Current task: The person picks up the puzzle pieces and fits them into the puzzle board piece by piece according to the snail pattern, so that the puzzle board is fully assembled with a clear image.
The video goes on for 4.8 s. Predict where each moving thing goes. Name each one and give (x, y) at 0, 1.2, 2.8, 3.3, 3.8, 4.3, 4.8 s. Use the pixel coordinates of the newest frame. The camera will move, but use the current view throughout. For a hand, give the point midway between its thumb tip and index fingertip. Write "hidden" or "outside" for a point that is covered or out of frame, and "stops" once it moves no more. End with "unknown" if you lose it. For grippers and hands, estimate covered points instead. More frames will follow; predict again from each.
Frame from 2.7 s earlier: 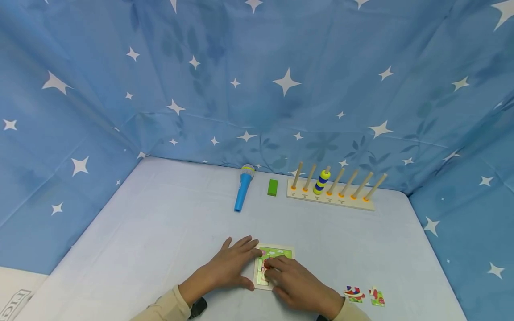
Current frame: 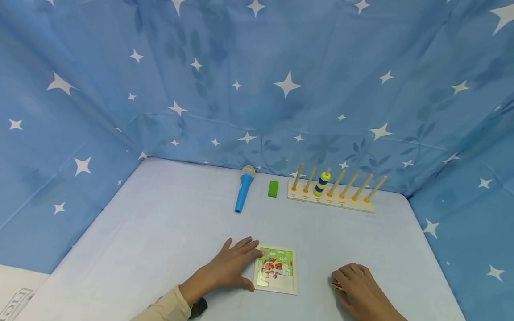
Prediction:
red, white and blue patterned puzzle piece: (338, 286) (269, 280) (274, 281) stops
green and red puzzle piece: (377, 298) (377, 298) (376, 297) (372, 295) (310, 284) (287, 280) (285, 281)
right hand: (339, 290) (273, 285) (378, 302) (373, 300) (314, 288) (292, 286) (291, 284)

